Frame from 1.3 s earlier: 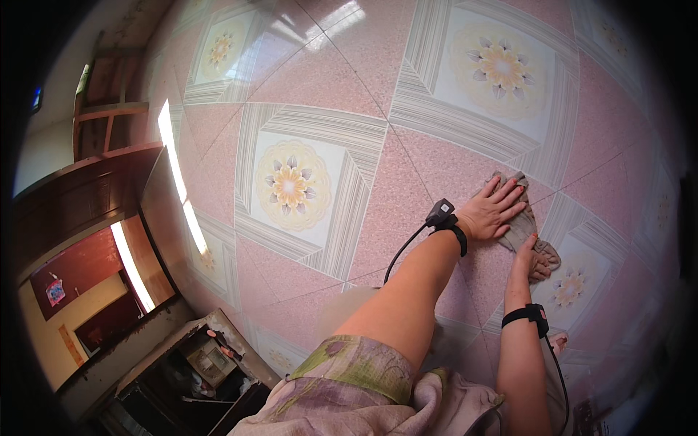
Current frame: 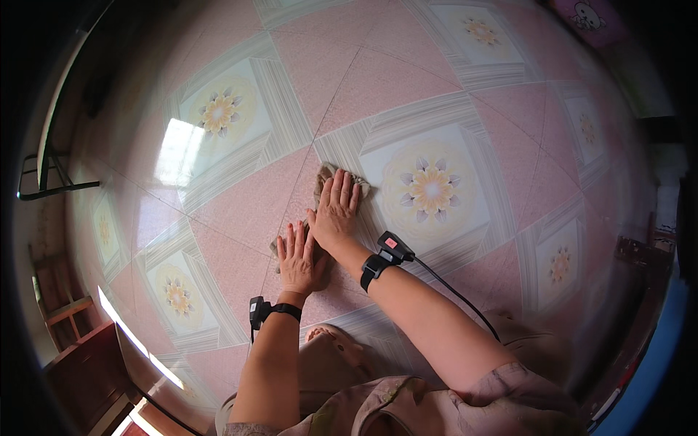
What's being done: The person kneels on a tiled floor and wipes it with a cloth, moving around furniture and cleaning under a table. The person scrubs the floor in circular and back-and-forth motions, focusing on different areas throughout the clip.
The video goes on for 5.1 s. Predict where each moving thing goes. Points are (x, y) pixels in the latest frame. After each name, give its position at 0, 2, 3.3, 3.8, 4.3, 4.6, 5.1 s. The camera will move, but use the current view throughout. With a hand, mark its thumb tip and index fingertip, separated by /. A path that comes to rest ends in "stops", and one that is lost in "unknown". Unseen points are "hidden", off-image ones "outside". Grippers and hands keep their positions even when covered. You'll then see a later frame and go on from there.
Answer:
grey-brown cleaning cloth: (323, 218) (552, 202) (522, 264) (520, 260) (528, 267) (524, 269) (548, 318)
left hand: (324, 260)/(308, 232) (536, 232)/(543, 212) (504, 283)/(515, 273) (508, 280)/(522, 271) (512, 284)/(524, 275) (507, 291)/(519, 274) (530, 330)/(543, 322)
right hand: (308, 209)/(331, 176) (557, 191)/(570, 189) (532, 254)/(547, 259) (524, 249)/(542, 254) (535, 253)/(552, 260) (531, 255)/(550, 251) (557, 310)/(567, 312)

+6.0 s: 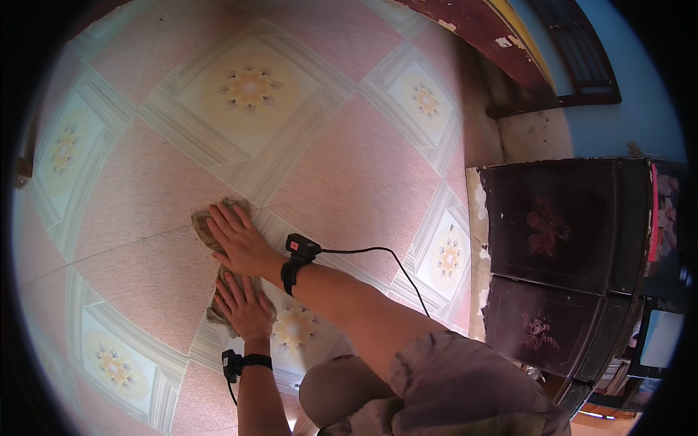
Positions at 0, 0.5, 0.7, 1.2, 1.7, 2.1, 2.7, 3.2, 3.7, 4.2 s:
grey-brown cleaning cloth: (229, 267) (225, 273) (232, 272) (228, 279) (235, 272) (238, 266) (231, 265) (227, 275) (162, 228) (160, 230)
left hand: (260, 290)/(242, 270) (259, 299)/(239, 278) (266, 296)/(246, 275) (264, 302)/(243, 284) (275, 302)/(253, 279) (271, 303)/(250, 280) (263, 296)/(243, 274) (260, 295)/(239, 277) (202, 212)/(171, 223) (206, 211)/(172, 220)
right hand: (215, 255)/(210, 216) (211, 260)/(202, 226) (219, 254)/(210, 221) (216, 254)/(206, 225) (219, 244)/(218, 214) (236, 235)/(233, 202) (229, 236)/(222, 217) (209, 266)/(197, 236) (141, 233)/(123, 220) (140, 232)/(121, 219)

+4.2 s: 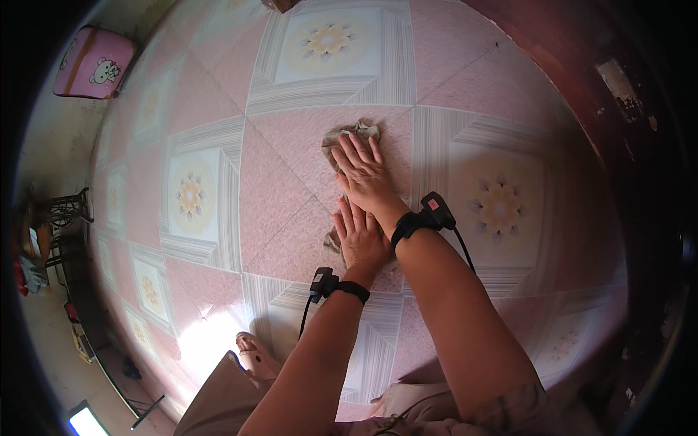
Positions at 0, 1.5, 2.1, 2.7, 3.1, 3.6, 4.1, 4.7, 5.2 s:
grey-brown cleaning cloth: (351, 194) (300, 128) (264, 92) (314, 52) (403, 74) (451, 121) (445, 126) (335, 190) (313, 130)
left hand: (390, 226)/(366, 199) (326, 149)/(309, 127) (299, 94)/(274, 87) (318, 69)/(314, 50) (413, 100)/(412, 77) (444, 150)/(450, 125) (436, 155)/(442, 129) (370, 238)/(350, 212) (354, 156)/(324, 135)
right hand: (338, 176)/(337, 149) (287, 115)/(290, 94) (250, 88)/(245, 76) (306, 35)/(311, 20) (412, 57)/(419, 42) (466, 114)/(477, 95) (456, 107)/(475, 95) (317, 189)/(314, 158) (299, 115)/(294, 96)

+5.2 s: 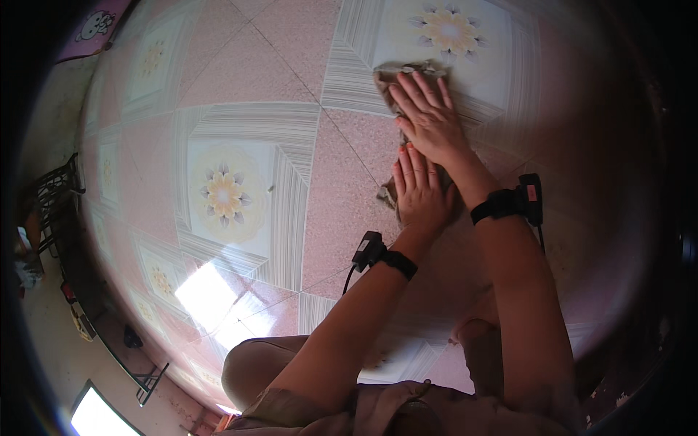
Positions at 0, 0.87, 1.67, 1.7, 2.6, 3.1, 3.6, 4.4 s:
grey-brown cleaning cloth: (412, 142) (507, 186) (519, 154) (518, 154) (544, 321) (548, 344) (519, 346) (438, 285)
left hand: (453, 185)/(423, 150) (504, 223)/(512, 191) (509, 185)/(516, 156) (507, 183)/(514, 154) (545, 342)/(553, 331) (531, 356)/(544, 351) (497, 361)/(512, 353) (437, 321)/(435, 300)
right hand: (397, 117)/(393, 87) (509, 156)/(527, 138) (529, 135)/(544, 120) (530, 136)/(546, 120) (571, 318)/(575, 311) (554, 341)/(562, 344) (529, 339)/(539, 344) (427, 284)/(439, 264)

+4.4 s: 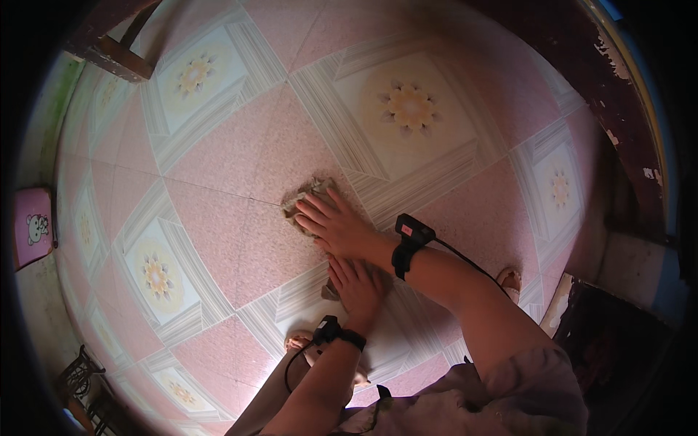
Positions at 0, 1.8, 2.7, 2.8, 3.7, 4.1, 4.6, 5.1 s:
grey-brown cleaning cloth: (330, 238) (410, 182) (419, 210) (425, 219) (427, 242) (438, 247) (413, 276) (404, 275)
left hand: (376, 271)/(351, 254) (417, 221)/(412, 192) (423, 255)/(418, 225) (428, 264)/(425, 234) (405, 238)/(407, 227) (431, 246)/(432, 214) (400, 276)/(401, 262) (385, 266)/(374, 265)
right hand: (315, 244)/(299, 218) (407, 162)/(421, 139) (413, 194)/(430, 168) (419, 204)/(437, 178) (456, 214)/(464, 207) (470, 226)/(465, 219) (421, 285)/(426, 277) (396, 306)/(392, 281)

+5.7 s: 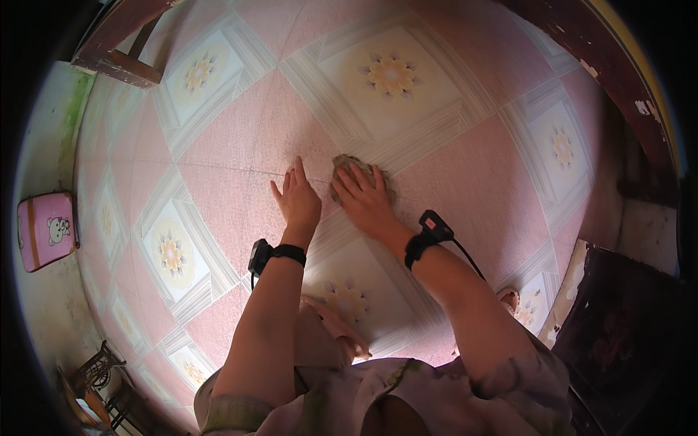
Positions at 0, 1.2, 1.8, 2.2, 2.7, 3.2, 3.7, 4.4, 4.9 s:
grey-brown cleaning cloth: (358, 181) (509, 214) (432, 191) (566, 202) (435, 147) (583, 158) (556, 129) (595, 164) (613, 183)
left hand: (310, 187)/(300, 160) (405, 191)/(407, 192) (423, 169)/(420, 152) (456, 178)/(457, 163) (417, 142)/(405, 129) (537, 154)/(539, 137) (537, 154)/(536, 136) stops
right hand: (342, 202)/(336, 182) (493, 213)/(506, 197) (414, 199)/(409, 181) (553, 188)/(561, 182) (424, 163)/(419, 147) (571, 151)/(577, 145) (547, 131)/(552, 119) (589, 121)/(596, 116) (609, 172)/(615, 178)

